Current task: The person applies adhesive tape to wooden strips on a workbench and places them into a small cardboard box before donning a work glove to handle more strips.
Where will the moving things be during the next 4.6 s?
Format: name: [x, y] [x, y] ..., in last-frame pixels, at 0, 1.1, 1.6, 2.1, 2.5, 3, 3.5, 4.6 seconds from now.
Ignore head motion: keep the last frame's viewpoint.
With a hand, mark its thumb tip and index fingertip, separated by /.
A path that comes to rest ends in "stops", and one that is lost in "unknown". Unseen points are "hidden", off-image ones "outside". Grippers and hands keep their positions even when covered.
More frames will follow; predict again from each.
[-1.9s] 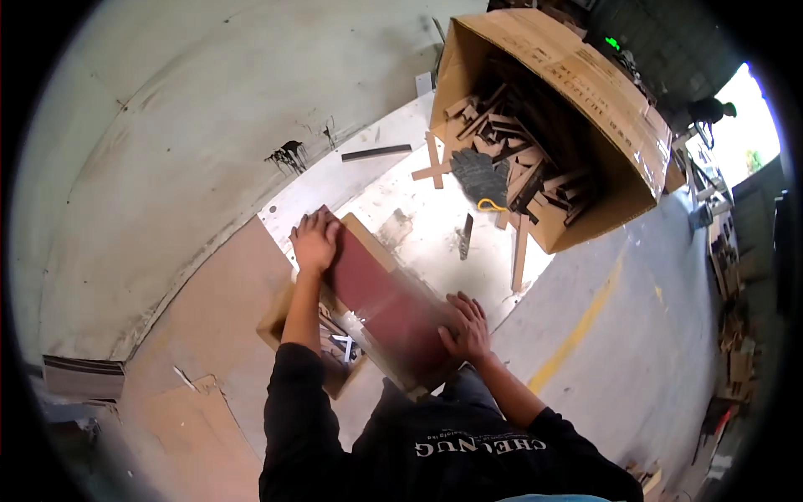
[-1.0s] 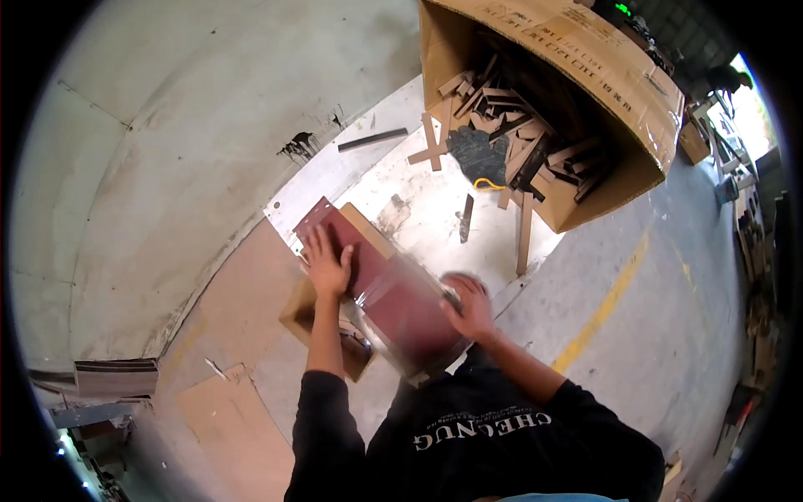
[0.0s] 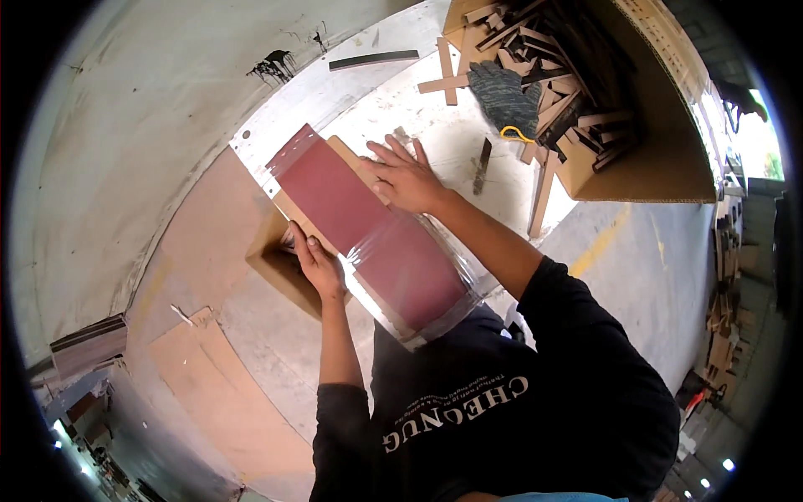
long wooden strip: [543, 196] [543, 196] [543, 196] [543, 196] [543, 196] [543, 196] [372, 195] [333, 175]
left hand: [309, 238]/[294, 223] [318, 236]/[292, 220] [307, 235]/[291, 219] [321, 267]/[305, 255] [354, 378]/[353, 369] [525, 217]/[513, 196] [374, 218]/[366, 217] [314, 206]/[315, 176]

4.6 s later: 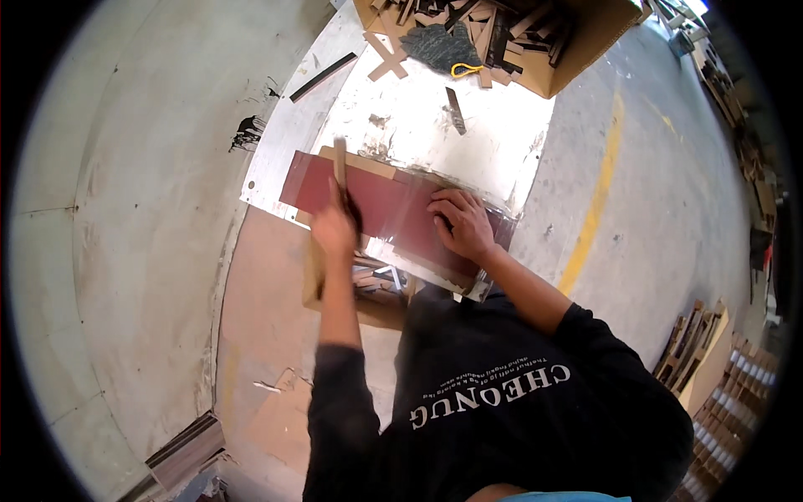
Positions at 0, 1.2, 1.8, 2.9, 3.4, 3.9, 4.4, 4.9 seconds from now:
long wooden strip: [341, 179] [345, 175] [344, 194] [379, 302] hidden hidden hidden hidden
flat metal blade: [455, 110] [455, 110] [455, 110] [455, 110] [455, 110] [458, 108] [343, 230] hidden
roll of clear tape: hidden hidden hidden hidden hidden hidden [295, 236] [320, 222]
left hand: [338, 215]/[327, 189] [346, 208]/[333, 175] [354, 219]/[336, 191] [353, 321]/[329, 304] [430, 231]/[413, 208] [342, 228]/[340, 216] [357, 237]/[360, 226] [328, 304]/[329, 294]
right hand: [441, 218]/[435, 211] [440, 220]/[435, 211] [444, 215]/[439, 207] [474, 222]/[482, 193] [421, 206]/[412, 179] [460, 129]/[475, 112] [373, 253]/[369, 239] [323, 224]/[340, 215]

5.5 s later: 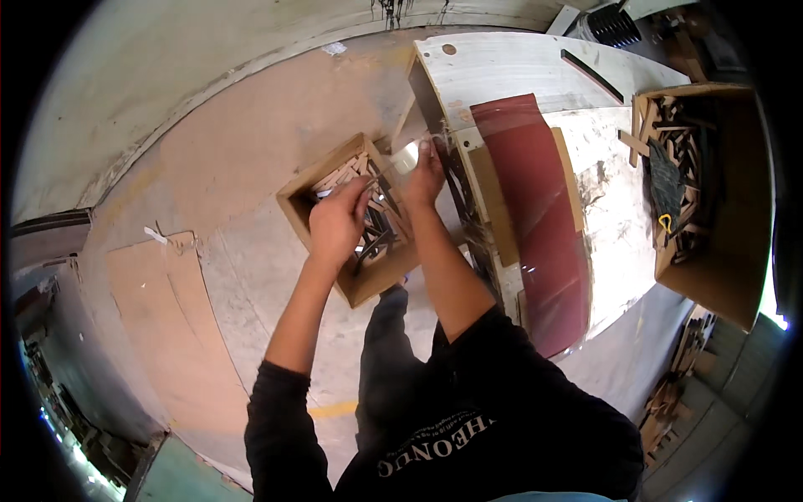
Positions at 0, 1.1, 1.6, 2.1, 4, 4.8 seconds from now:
roll of clear tape: [412, 157] hidden [538, 332] [593, 361] [680, 277] hidden
left hand: [367, 193]/[370, 184] [394, 134]/[402, 131] [483, 347]/[483, 300] [628, 369]/[621, 361] [696, 295]/[691, 295] [689, 283]/[685, 280]
right hand: [421, 142]/[423, 137] [382, 299]/[383, 291] [571, 340]/[558, 311] [594, 429]/[617, 389] [713, 305]/[717, 299] [624, 339]/[617, 343]

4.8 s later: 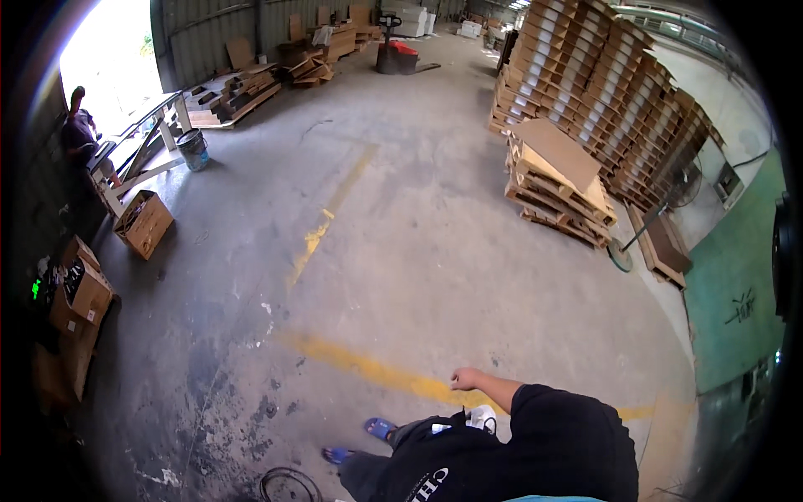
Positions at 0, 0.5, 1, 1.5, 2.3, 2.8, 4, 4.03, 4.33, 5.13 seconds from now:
left hand: [323, 452]/[323, 451] [278, 424]/[276, 424] [307, 374]/[310, 368] [533, 489]/[527, 486] [596, 470]/[591, 470] outside outside outside unknown
right hand: [447, 390]/[450, 380] [409, 382]/[418, 388] [403, 425]/[408, 422] [505, 500]/[501, 496] outside outside outside outside outside outside

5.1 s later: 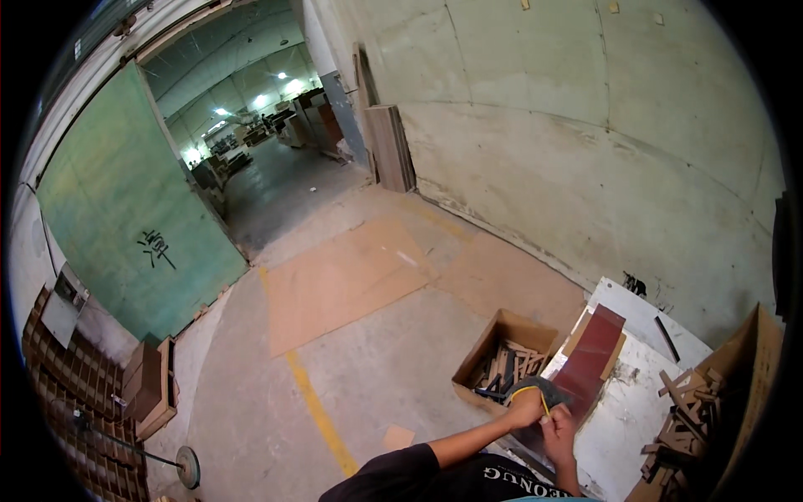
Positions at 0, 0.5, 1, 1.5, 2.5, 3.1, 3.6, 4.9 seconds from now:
grey work glove with yellow cuff: [537, 392] [569, 374] [561, 357] [562, 350] [577, 349] [572, 348] [581, 363] [625, 405]
left hand: [548, 398]/[549, 397] [575, 376]/[589, 358] [568, 337]/[583, 335] [562, 303]/[611, 310] [597, 369]/[617, 339] [600, 378]/[617, 344] [604, 373]/[610, 339] [640, 423]/[643, 415]
right hand: [544, 419]/[551, 424] [544, 399]/[552, 404] [552, 395]/[554, 395] [524, 397]/[528, 397] [558, 376]/[568, 363] [570, 368]/[579, 358] [528, 375]/[534, 375] [578, 489]/[580, 487]

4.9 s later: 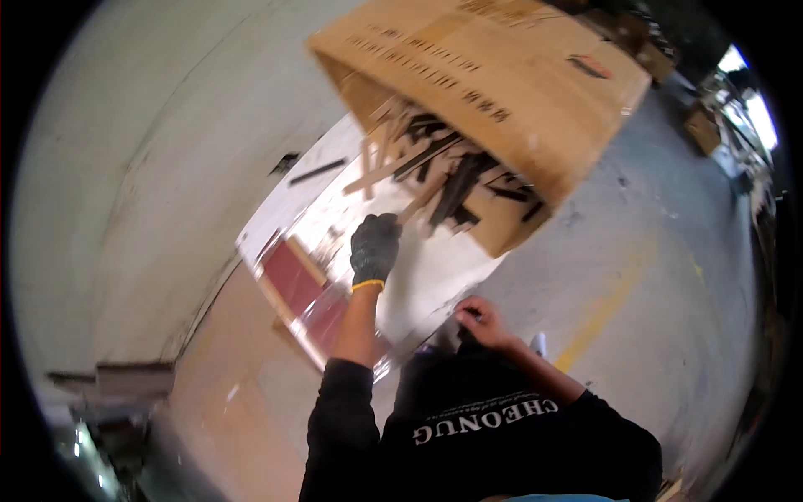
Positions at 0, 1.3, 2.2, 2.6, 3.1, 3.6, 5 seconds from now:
grey work glove with yellow cuff: [374, 248] [323, 403] [334, 365] [331, 368] [341, 357] [277, 364] [269, 331]
wooden strip: [420, 201] [351, 359] [362, 328] [357, 327] [364, 314] [286, 335] hidden
left hand: [403, 229]/[396, 222] [348, 378]/[339, 357] [356, 343]/[347, 330] [349, 351]/[347, 327] [361, 337]/[354, 317] [284, 334]/[268, 325] [285, 307]/[280, 290]
right hand: [460, 315]/[460, 310] [433, 287]/[431, 277] [431, 284]/[429, 274] [427, 285]/[426, 276] [429, 285]/[427, 275] [431, 284]/[429, 275] [435, 285]/[438, 268]

